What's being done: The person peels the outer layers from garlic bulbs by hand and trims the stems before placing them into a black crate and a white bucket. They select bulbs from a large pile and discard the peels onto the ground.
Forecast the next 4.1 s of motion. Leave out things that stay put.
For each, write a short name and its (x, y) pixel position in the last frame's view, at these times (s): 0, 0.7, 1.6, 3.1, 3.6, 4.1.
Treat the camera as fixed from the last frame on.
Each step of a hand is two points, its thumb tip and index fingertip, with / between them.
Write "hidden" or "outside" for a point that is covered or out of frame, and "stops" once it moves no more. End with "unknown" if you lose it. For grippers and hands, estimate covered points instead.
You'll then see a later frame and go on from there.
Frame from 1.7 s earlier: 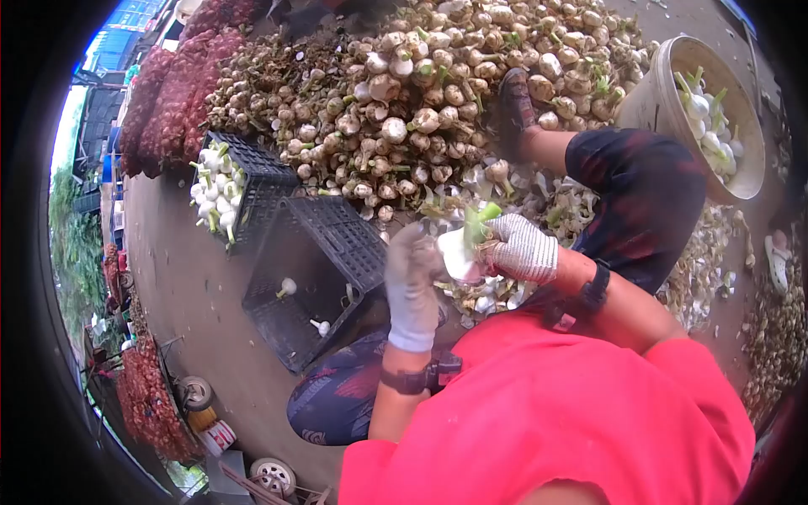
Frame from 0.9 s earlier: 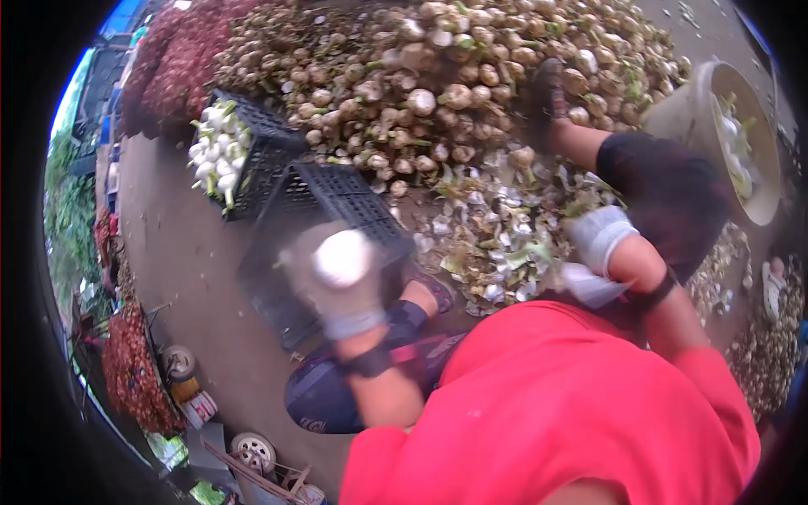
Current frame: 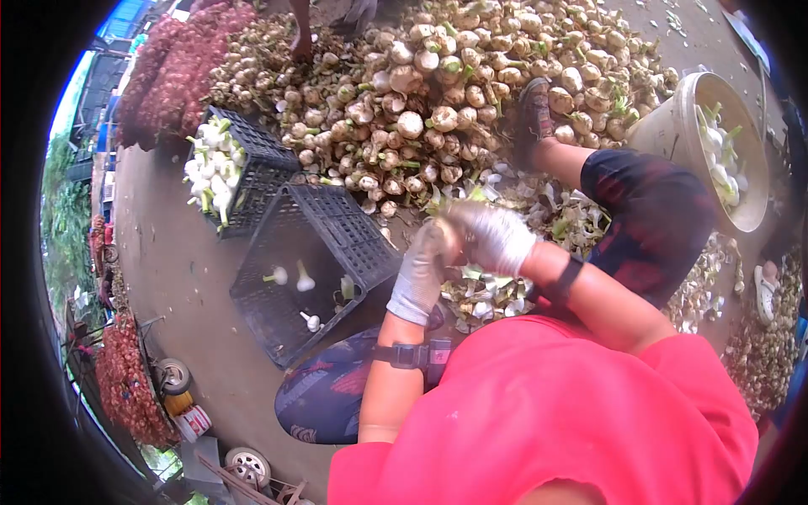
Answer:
garlic bulb with green stem: (442, 237) (460, 266) (441, 234) (275, 261) (283, 272) (283, 272)
left hand: (431, 234)/(443, 224) (478, 331)/(495, 320) (419, 265)/(423, 232) (282, 239)/(276, 246) (458, 230)/(425, 223) (594, 261)/(591, 250)
right hand: (464, 239)/(451, 201) (507, 302)/(506, 324) (457, 296)/(452, 294) (719, 247)/(713, 212) (597, 251)/(590, 240) (600, 245)/(594, 233)

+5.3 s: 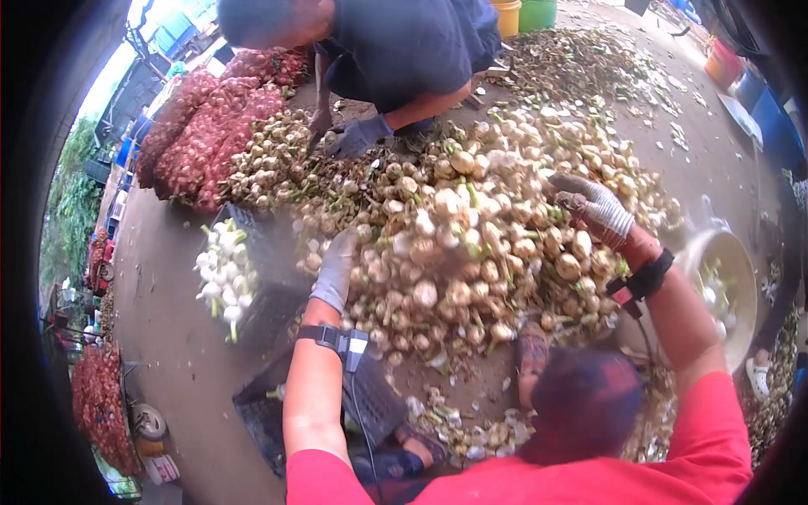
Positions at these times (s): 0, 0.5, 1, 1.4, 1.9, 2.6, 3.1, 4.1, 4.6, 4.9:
bunch of unpeeled garlic bulbs: (461, 227) (455, 227) (468, 269) (487, 348) (459, 309) (468, 368) (458, 366) stops
left hand: (351, 228)/(355, 227) (414, 176)/(406, 176) (448, 217)/(443, 212) (465, 307)/(459, 287) (401, 260)/(386, 248) (444, 368)/(431, 349) (516, 471)/(521, 472) outside (449, 478)/(447, 465) (452, 440)/(458, 434)
right hand: (564, 196)/(551, 181) (474, 165)/(471, 161) (453, 213)/(455, 205) (476, 305)/(473, 289) (510, 186)/(510, 181) (484, 361)/(482, 328) (529, 460)/(523, 450) outside/(477, 482) (526, 438)/(529, 414) (522, 381)/(531, 366)

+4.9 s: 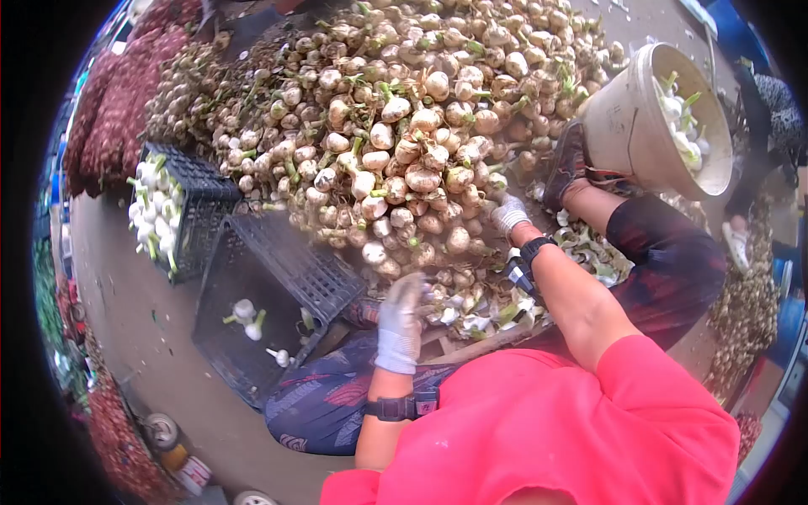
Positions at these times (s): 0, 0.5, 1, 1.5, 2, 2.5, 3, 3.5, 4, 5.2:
garlic bulb with green stem: (495, 186) (449, 248) (423, 267) (442, 246) (431, 248) (432, 276) (335, 351) (244, 294) stops
garlic bulb with green stem: hidden hidden (496, 186) (496, 186) (496, 186) (496, 186) (496, 186) (489, 192) (482, 349) (467, 329)
left hand: (413, 283)/(418, 278) (474, 337)/(474, 284) (509, 392)/(532, 413) (488, 386)/(480, 369) (457, 344)/(455, 338) (423, 338)/(418, 332) (333, 438)/(326, 434) (449, 287)/(424, 240) (485, 352)/(483, 331) (460, 342)/(463, 339)
right hand: (482, 212)/(488, 197) (535, 323)/(519, 283) (542, 391)/(533, 401) (536, 403)/(524, 404) (518, 286)/(520, 265) (564, 285)/(561, 248) (546, 288)/(540, 275) (494, 196)/(499, 186) (502, 324)/(503, 342) (515, 315)/(507, 291)

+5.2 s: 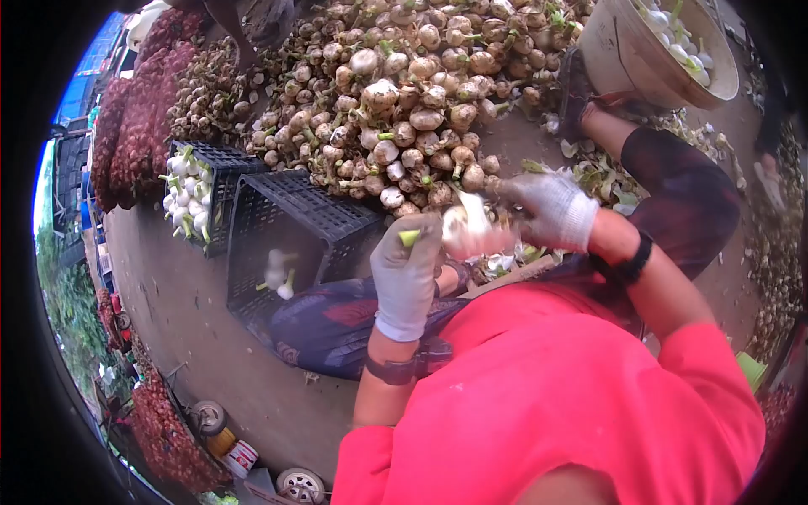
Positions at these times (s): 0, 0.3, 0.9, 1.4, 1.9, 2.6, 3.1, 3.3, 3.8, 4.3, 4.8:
garlic bulb with green stem: (460, 230) (464, 199) (465, 212) (392, 246) (288, 254) hidden hidden hidden hidden hidden hidden
garlic bulb with green stem: hidden hidden hidden hidden (491, 111) (494, 249) (513, 252) (504, 249) (486, 255) (454, 230) (268, 227)
left hand: (445, 234)/(447, 230) (454, 217)/(452, 210) (470, 248)/(482, 222) (374, 279)/(377, 274) (435, 182)/(432, 175) (520, 262)/(474, 178) (520, 270)/(517, 209) (514, 268)/(504, 204) (473, 220)/(470, 216) (402, 240)/(411, 216) (281, 244)/(267, 236)
right hand: (515, 220)/(505, 196) (497, 207)/(493, 182) (495, 228)/(499, 215) (560, 177)/(560, 169) (486, 120)/(489, 106) (502, 273)/(491, 237) (525, 219)/(515, 227) (523, 226)/(515, 234) (506, 241)/(499, 244) (520, 274)/(520, 261) (505, 141)/(497, 105)

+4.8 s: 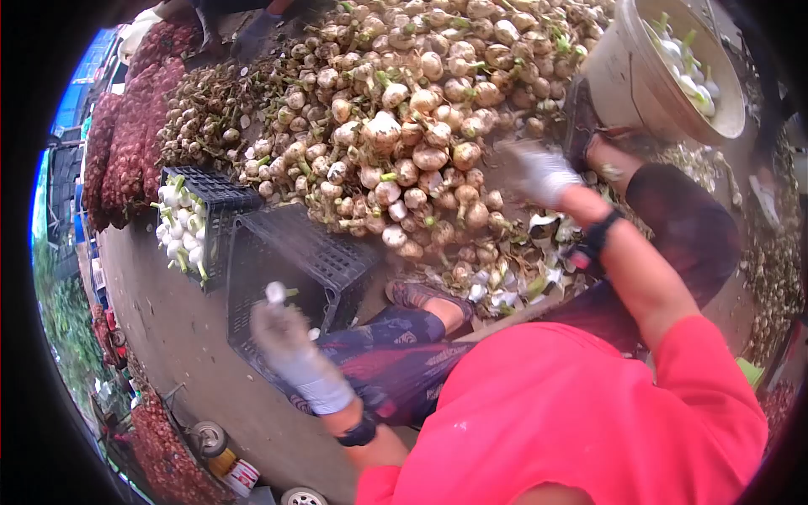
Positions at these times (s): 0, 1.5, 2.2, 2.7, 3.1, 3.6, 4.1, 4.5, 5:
garlic bulb with green stem: hidden (471, 238) (494, 300) (268, 271) (280, 274) stops
garlic bulb with green stem: hidden hidden hidden hidden hidden (497, 230) (529, 334) (511, 364) (512, 316)
left hand: (291, 312)/(274, 301) (486, 310)/(464, 273) (486, 386)/(488, 364) (270, 332)/(265, 321) (427, 265)/(426, 255) (526, 262)/(509, 217) (554, 404)/(565, 378) (487, 453)/(530, 386) (540, 389)/(532, 378)
right hand: (513, 188)/(505, 147) (529, 303)/(517, 306) (519, 316)/(518, 303) (649, 257)/(638, 225) (511, 177)/(505, 165) (562, 254)/(554, 207) (571, 386)/(558, 380) (558, 455)/(544, 456) (572, 353)/(577, 334)

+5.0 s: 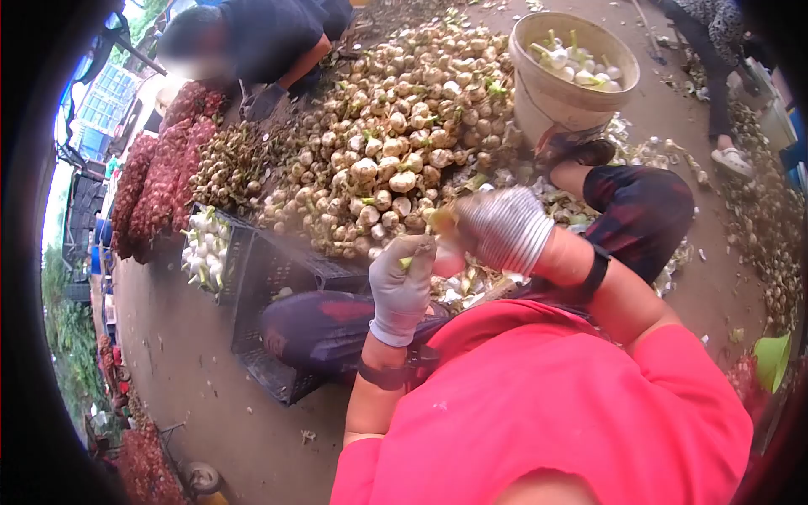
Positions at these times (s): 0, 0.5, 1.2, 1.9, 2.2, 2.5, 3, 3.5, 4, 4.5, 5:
garlic bulb with green stem: (443, 258) (399, 182) (301, 285) hidden hidden hidden hidden hidden hidden hidden hidden
garlic bulb with green stem: hidden hidden (436, 198) (423, 229) (434, 229) (451, 204) (441, 199) (459, 205) (588, 37) hidden hidden
garlic bulb with green stem: hidden hidden hidden hidden hidden hidden hidden hidden hidden (437, 184) (455, 234)
left hand: (430, 248)/(425, 243) (376, 156)/(395, 148) (438, 215)/(415, 193) (436, 243)/(409, 197) (422, 220)/(434, 211) (442, 220)/(426, 202) (436, 214)/(435, 203) (441, 219)/(451, 208) (508, 69)/(523, 38) (444, 190)/(438, 169) (450, 251)/(459, 212)
right hand: (467, 240)/(470, 228) (561, 207)/(553, 203) (449, 193)/(439, 185) (440, 221)/(434, 226) (463, 228)/(444, 226) (467, 231)/(469, 227) (504, 205)/(503, 182) (470, 200)/(478, 199) (451, 194)/(453, 185) (456, 172)/(463, 151) (467, 216)/(462, 239)

